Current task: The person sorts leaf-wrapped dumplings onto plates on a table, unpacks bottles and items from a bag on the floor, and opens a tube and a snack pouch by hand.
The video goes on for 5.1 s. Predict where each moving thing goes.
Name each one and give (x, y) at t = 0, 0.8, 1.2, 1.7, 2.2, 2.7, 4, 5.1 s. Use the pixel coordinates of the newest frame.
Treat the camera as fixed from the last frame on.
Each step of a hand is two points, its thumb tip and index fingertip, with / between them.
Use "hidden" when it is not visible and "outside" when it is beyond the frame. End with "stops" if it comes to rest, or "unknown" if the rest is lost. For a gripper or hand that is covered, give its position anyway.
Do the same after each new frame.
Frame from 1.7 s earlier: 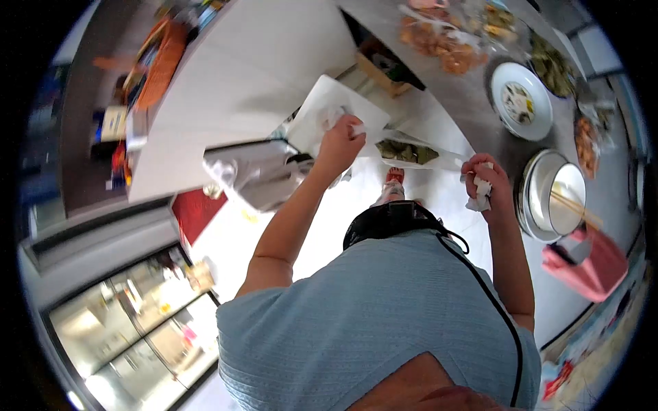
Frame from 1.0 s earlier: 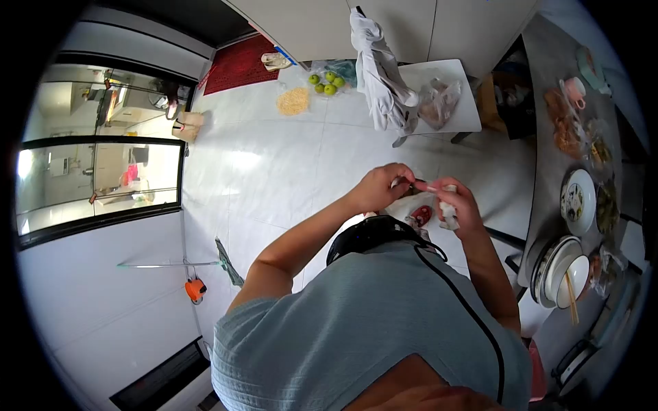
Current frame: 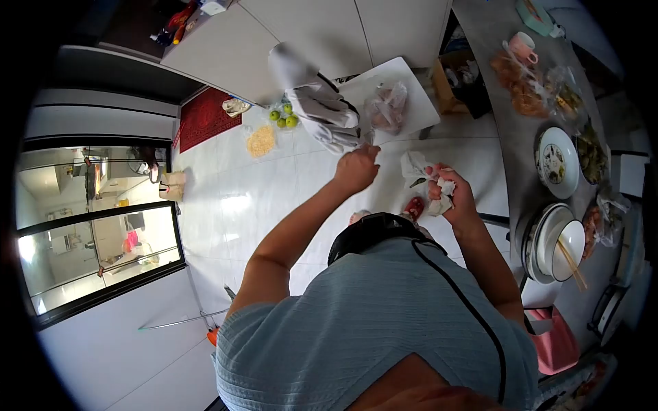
clear plastic bag of leaf-wrapped dumplings: (414, 169) (430, 81) (422, 62) (417, 67) (407, 56) (406, 59) (413, 72) (415, 75)
plastic bag of pinkish food: (388, 107) (388, 107) (392, 105) (392, 103) (376, 80) (376, 88) (378, 72) (378, 72)
crumpled white tissue: (442, 195) (452, 104) (435, 85) (429, 86) (416, 75) (409, 82) hidden hidden
left hand: (376, 167)/(377, 149) (380, 90)/(382, 80) (376, 90)/(377, 89) (376, 94)/(377, 91) (370, 72)/(370, 74) (371, 84)/(370, 84) (415, 73)/(415, 74) (413, 85)/(414, 85)
right hand: (444, 173)/(438, 168) (454, 89)/(452, 88) (438, 73)/(436, 71) (431, 75)/(429, 74) (420, 63)/(416, 62) (411, 68)/(407, 68) (419, 84)/(419, 83) (415, 86)/(415, 86)

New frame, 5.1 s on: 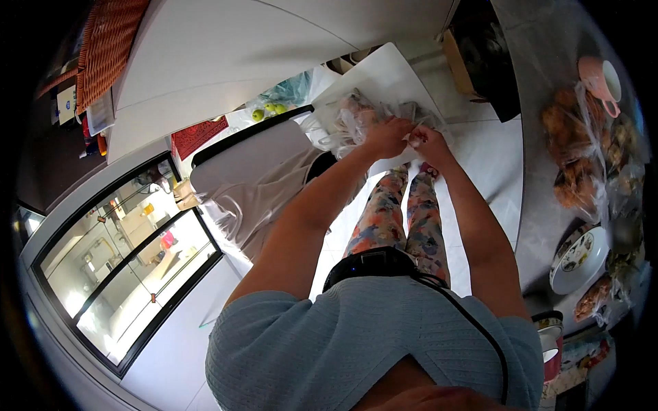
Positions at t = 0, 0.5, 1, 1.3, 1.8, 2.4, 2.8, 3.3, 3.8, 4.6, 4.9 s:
clear plastic bag of leaf-wrapped dumplings: (412, 114) (412, 116) (410, 125) (406, 136) (342, 207) (338, 177) (375, 170) (383, 145) (372, 148) (345, 139) (316, 137)
plastic bag of pinkish food: (353, 117) (355, 116) (350, 125) (347, 133) (335, 139) (332, 141) (350, 129) (355, 125) (334, 112) (340, 117) (333, 120)
crumpled white tissue: hidden hidden hidden hidden (349, 209) (360, 212) (400, 212) (413, 198) (408, 198) (380, 185) (341, 182)
left hand: (408, 137)/(411, 133) (399, 123)/(400, 123) (418, 155)/(419, 148) (348, 157)/(345, 148) (359, 194)/(356, 193) (332, 174)/(333, 166) (350, 144)/(342, 128) (342, 133)/(336, 131) (333, 115)/(326, 115) (374, 163)/(371, 155) (380, 169)/(379, 164)
right hand: (413, 139)/(413, 136) (419, 143)/(422, 140) (418, 149)/(418, 147) (408, 164)/(402, 160) (337, 208)/(336, 206) (351, 204)/(352, 205) (388, 199)/(392, 204) (401, 189)/(399, 187) (396, 187)/(396, 187) (366, 169)/(369, 172) (324, 166)/(329, 167)

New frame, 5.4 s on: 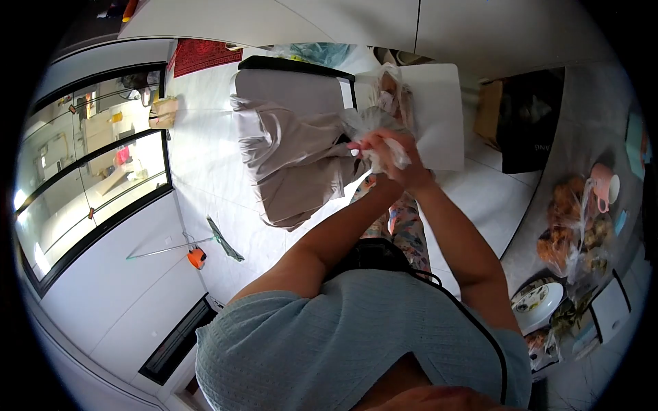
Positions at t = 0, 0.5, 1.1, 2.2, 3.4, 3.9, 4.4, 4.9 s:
clear plastic bag of leaf-wrapped dumplings: (368, 124) (390, 114) (435, 108) (394, 111) (407, 121) (395, 132) (383, 155) (388, 137)
left hand: (410, 167)/(411, 158) (395, 160)/(396, 151) (394, 164)/(401, 159) (392, 157)/(391, 151) (390, 153)/(385, 136) (378, 135)/(382, 140) (361, 139)/(370, 142) (380, 134)/(371, 135)
right hand: (373, 141)/(369, 145) (411, 138)/(406, 141) (426, 128)/(421, 127) (405, 128)/(402, 127) (408, 153)/(405, 150) (427, 127)/(423, 121) (409, 149)/(404, 139) (423, 152)/(423, 150)

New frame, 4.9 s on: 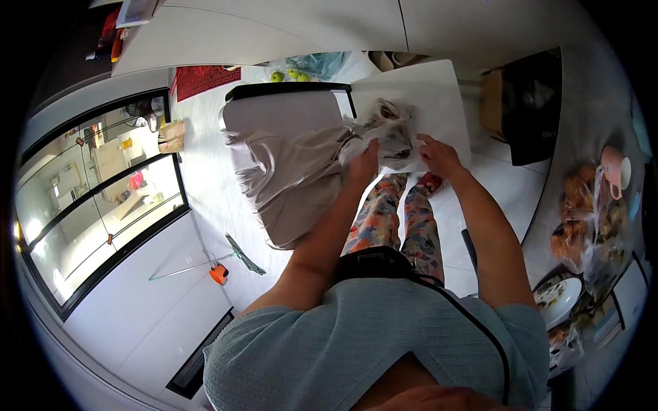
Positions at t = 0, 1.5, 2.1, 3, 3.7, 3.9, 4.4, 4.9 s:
clear plastic bag of leaf-wrapped dumplings: (391, 144) (398, 114) (398, 112) (398, 112) hidden hidden hidden hidden
plastic bag of pinkish food: (391, 117) (426, 116) (423, 115) (423, 115) hidden hidden hidden hidden
left hand: (378, 145)/(371, 146) (391, 122)/(387, 113) (390, 139)/(384, 126) (277, 299)/(276, 295) (273, 299)/(277, 298) (262, 287)/(266, 286) (222, 262)/(227, 261) (196, 240)/(200, 240)
right hand: (425, 157)/(425, 155) (446, 122)/(448, 123) (469, 170)/(465, 164) (438, 267)/(437, 255) (280, 247)/(283, 242) (267, 229)/(270, 225) (212, 176)/(215, 174) (174, 163)/(177, 162)

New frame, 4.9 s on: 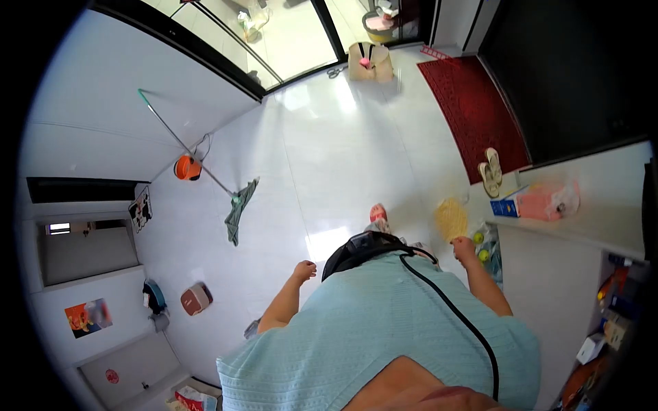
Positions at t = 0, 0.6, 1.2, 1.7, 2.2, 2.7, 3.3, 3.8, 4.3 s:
left hand: (315, 263)/(315, 264) (324, 108)/(323, 111) (334, 50)/(333, 52) (353, 42)/(351, 43) (359, 61)/(357, 63) (358, 70)/(356, 71) (360, 60)/(359, 61) (374, 44)/(371, 42) (369, 44)/(369, 48)
right hand: (452, 239)/(452, 242) (440, 117)/(440, 120) (403, 43)/(402, 45) (386, 44)/(385, 46) (381, 45)/(379, 45) (383, 44)/(382, 44) (380, 47)/(379, 47) (375, 52)/(373, 47) (375, 56)/(370, 54)

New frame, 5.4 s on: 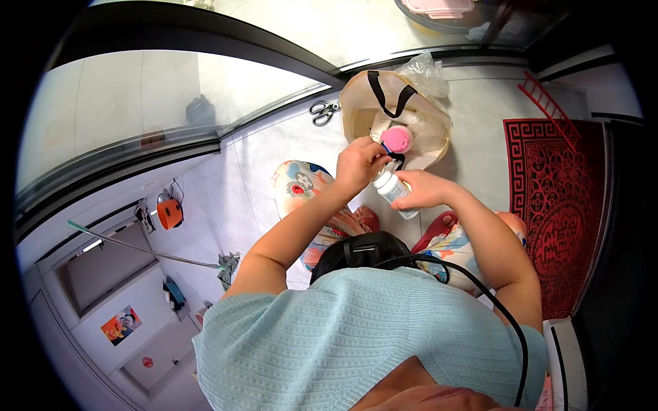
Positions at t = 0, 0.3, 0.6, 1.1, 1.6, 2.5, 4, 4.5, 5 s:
crumpled white tissue: hidden hidden hidden hidden hidden hidden hidden (454, 120) (452, 135)
white pill bottle: (396, 192) (403, 187) (407, 187) (401, 177) (400, 179) (401, 169) (428, 134) (378, 122) hidden
white bottle cap: hidden hidden hidden (397, 143) (392, 144) (395, 142) (420, 125) hidden hidden
left hand: (387, 157)/(382, 154) (389, 150)/(393, 161) (395, 152)/(407, 161) (382, 142)/(396, 139) (383, 148)/(391, 140) (383, 147)/(384, 139) (424, 121)/(420, 108) (379, 127)/(371, 100) (373, 126)/(374, 120)
right hand: (397, 208)/(392, 189) (397, 196)/(397, 184) (395, 180)/(399, 189) (396, 186)/(401, 160) (396, 188)/(401, 169) (403, 189)/(401, 156) (413, 145)/(421, 109) (438, 115)/(440, 96) (451, 106)/(446, 97)

